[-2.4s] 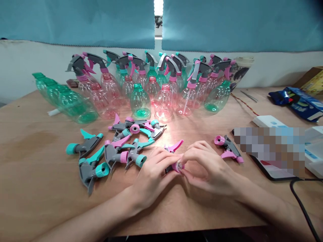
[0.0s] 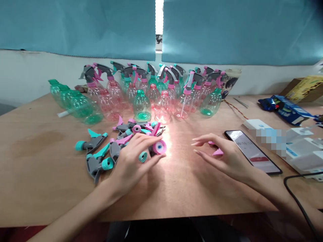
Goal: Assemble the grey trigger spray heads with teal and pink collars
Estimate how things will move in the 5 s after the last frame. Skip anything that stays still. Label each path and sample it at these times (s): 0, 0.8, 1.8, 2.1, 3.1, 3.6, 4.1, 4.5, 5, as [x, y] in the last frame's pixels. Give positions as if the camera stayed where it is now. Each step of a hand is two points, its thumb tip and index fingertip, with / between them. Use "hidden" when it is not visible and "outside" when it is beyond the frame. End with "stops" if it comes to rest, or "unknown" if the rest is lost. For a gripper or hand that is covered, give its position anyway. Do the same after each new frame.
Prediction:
grey spray head with pink collar: [154, 146] [118, 157] [107, 145] stops
grey spray head with pink collar: [217, 149] [220, 148] [188, 160] [185, 164] [174, 155] [175, 157] stops
left hand: [161, 153]/[163, 139] [125, 169]/[129, 152] [181, 176]/[195, 176] [190, 176]/[191, 169] [178, 161]/[182, 151] [180, 163]/[184, 156] [180, 162]/[183, 156] [180, 162]/[181, 158] [182, 164]/[183, 156]
right hand: [200, 153]/[196, 143] [214, 155]/[213, 141] [198, 181]/[189, 150] [201, 169]/[198, 149] [186, 154]/[187, 144] [182, 160]/[176, 147] [180, 162]/[175, 147] [183, 159]/[177, 147] [182, 161]/[178, 149]

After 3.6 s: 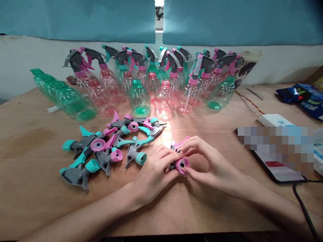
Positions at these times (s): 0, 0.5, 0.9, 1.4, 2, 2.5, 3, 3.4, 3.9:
grey spray head with pink collar: [177, 164] [179, 164] [179, 163] [180, 163] [179, 163] [173, 159] [173, 158] stops
left hand: [183, 170]/[188, 162] [183, 169]/[186, 161] [182, 168]/[184, 164] [185, 171]/[187, 161] [181, 167]/[187, 162] [177, 161]/[179, 157] [177, 163]/[179, 158] [181, 162]/[183, 153] [180, 165]/[184, 156]
right hand: [186, 168]/[179, 153] [183, 170]/[178, 152] [187, 166]/[179, 153] [186, 170]/[181, 155] [187, 172]/[178, 156] [187, 162]/[190, 158] [192, 158]/[200, 159] [188, 155]/[204, 148] [190, 159]/[194, 152]

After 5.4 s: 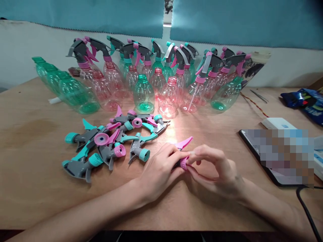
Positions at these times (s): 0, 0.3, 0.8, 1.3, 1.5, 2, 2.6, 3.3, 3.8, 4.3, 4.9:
grey spray head with pink collar: [181, 159] [180, 158] [179, 159] [178, 156] [179, 156] [134, 147] [95, 140] stops
grey spray head with teal collar: [80, 168] [80, 168] [80, 168] [80, 168] [80, 168] [80, 168] [80, 168] [87, 173] [80, 177] [37, 173] [96, 180]
grey spray head with pink collar: [109, 153] [109, 153] [109, 153] [109, 153] [109, 153] [109, 153] [109, 153] [109, 153] [109, 153] [109, 153] [122, 185]
left hand: [183, 168]/[190, 158] [183, 165]/[191, 155] [185, 165]/[190, 157] [181, 161]/[188, 153] [181, 161]/[188, 153] [139, 156]/[143, 141] [63, 155]/[79, 144] [89, 182]/[86, 168] [78, 188]/[80, 178] [22, 189]/[36, 166] [93, 193]/[98, 178]
right hand: [192, 168]/[194, 154] [192, 164]/[194, 151] [191, 166]/[192, 155] [194, 166]/[189, 158] [196, 168]/[190, 158] [196, 172]/[191, 163] [139, 185]/[131, 176] [65, 142]/[77, 124] [81, 167]/[83, 141] [110, 158]/[117, 124] [112, 200]/[109, 151]

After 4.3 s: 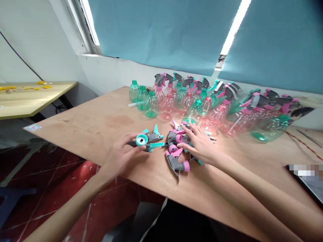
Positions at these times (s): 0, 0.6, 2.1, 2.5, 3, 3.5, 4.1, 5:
grey spray head with teal collar: [140, 141] [164, 159] [233, 180] [227, 159] [229, 161] [229, 163] [232, 165] [232, 164]
grey spray head with pink collar: [177, 165] [180, 169] [178, 146] stops
left hand: [145, 145]/[144, 137] [168, 164]/[172, 156] [250, 195]/[246, 185] [234, 165]/[239, 159] [230, 165]/[244, 160] [236, 166]/[245, 162] [238, 167]/[244, 166] [238, 167]/[246, 165]
right hand: [178, 146]/[181, 126] [180, 174]/[177, 141] [255, 153]/[251, 151] [249, 150]/[246, 152] [241, 159]/[238, 151] [237, 160]/[228, 155] [245, 163]/[236, 155] [245, 163]/[236, 156]

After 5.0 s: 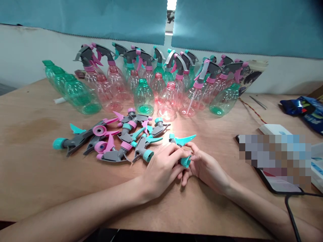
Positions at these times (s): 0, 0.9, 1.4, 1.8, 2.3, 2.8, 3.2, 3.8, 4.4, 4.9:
grey spray head with teal collar: [180, 159] [181, 160] [188, 147] [185, 138] [183, 161] [181, 162] [180, 163] [177, 162] [176, 163] [176, 166]
left hand: [183, 163]/[190, 159] [183, 166]/[190, 161] [187, 151]/[192, 152] [185, 143]/[191, 139] [186, 165]/[192, 156] [186, 167]/[189, 156] [183, 166]/[189, 159] [183, 165]/[186, 155] [181, 167]/[186, 156] [184, 170]/[187, 158]
right hand: [187, 158]/[182, 149] [187, 161]/[183, 151] [195, 157]/[187, 144] [194, 146]/[186, 139] [201, 147]/[195, 138] [203, 157]/[195, 152] [211, 164]/[206, 151] [199, 164]/[204, 161] [207, 161]/[207, 163] [184, 161]/[183, 164]

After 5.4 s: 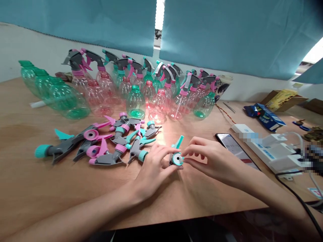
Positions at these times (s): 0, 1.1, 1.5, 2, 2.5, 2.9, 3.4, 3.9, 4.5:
grey spray head with teal collar: [173, 159] [173, 160] [174, 160] [174, 160] [196, 137] [199, 130] [194, 132] stops
grey spray head with teal collar: [152, 130] [152, 130] [152, 130] [152, 130] [152, 130] [152, 130] [152, 130] [154, 135] [157, 144]
left hand: [179, 165]/[182, 155] [179, 165]/[185, 154] [179, 166]/[185, 153] [179, 165]/[185, 154] [201, 143]/[203, 135] [202, 138]/[204, 131] [150, 120]/[142, 128] unknown
right hand: [186, 160]/[183, 161] [185, 159]/[180, 162] [184, 160]/[181, 162] [182, 161]/[180, 161] [226, 205]/[219, 195] [223, 203]/[216, 186] [177, 172]/[177, 168] [131, 171]/[137, 162] [163, 183]/[163, 185]

